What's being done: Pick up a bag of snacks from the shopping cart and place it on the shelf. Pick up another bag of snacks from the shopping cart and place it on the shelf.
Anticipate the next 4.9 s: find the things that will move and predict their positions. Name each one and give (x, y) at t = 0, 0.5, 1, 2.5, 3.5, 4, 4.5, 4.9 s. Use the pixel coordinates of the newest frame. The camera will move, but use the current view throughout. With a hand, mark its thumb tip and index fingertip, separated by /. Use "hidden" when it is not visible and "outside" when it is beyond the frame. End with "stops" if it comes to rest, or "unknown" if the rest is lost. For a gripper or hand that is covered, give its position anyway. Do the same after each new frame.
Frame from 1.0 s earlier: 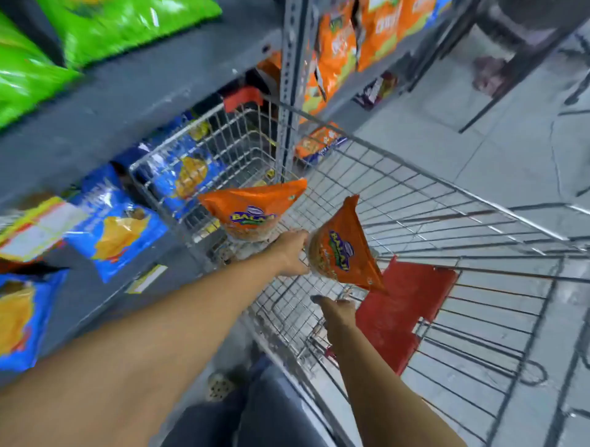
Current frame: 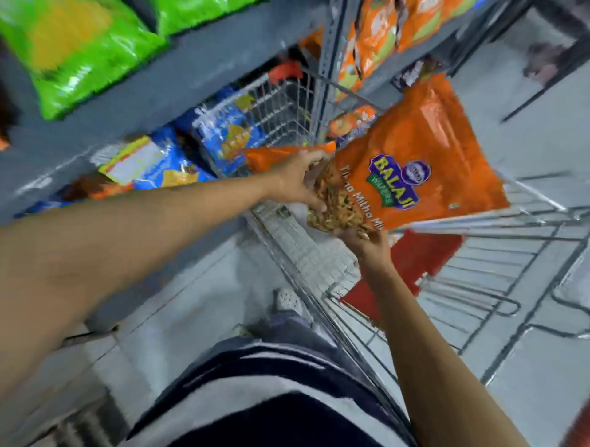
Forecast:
orange Balaji Tikha Mitha Mix bag: (272, 159) (272, 159) hidden (286, 176) outside hidden hidden hidden

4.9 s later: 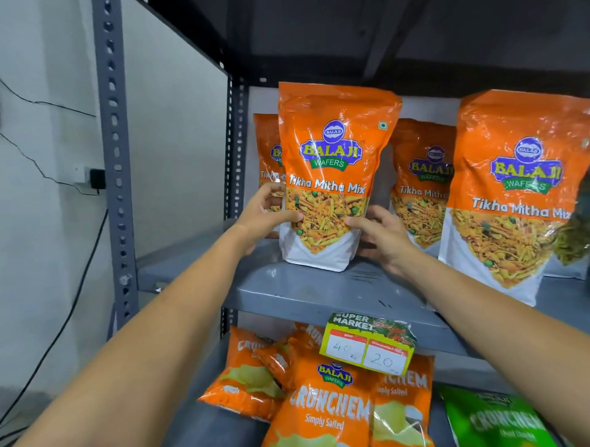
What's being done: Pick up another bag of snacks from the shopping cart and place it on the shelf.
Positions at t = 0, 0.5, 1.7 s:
orange Balaji Tikha Mitha Mix bag: (516, 194) (516, 194) (462, 191)
orange Balaji Tikha Mitha Mix bag: (330, 175) (282, 168) (292, 169)
left hand: (300, 216)/(290, 192) (256, 203)/(243, 188) (446, 255)/(411, 217)
right hand: (343, 221)/(349, 213) (299, 220)/(310, 218) (476, 255)/(490, 238)

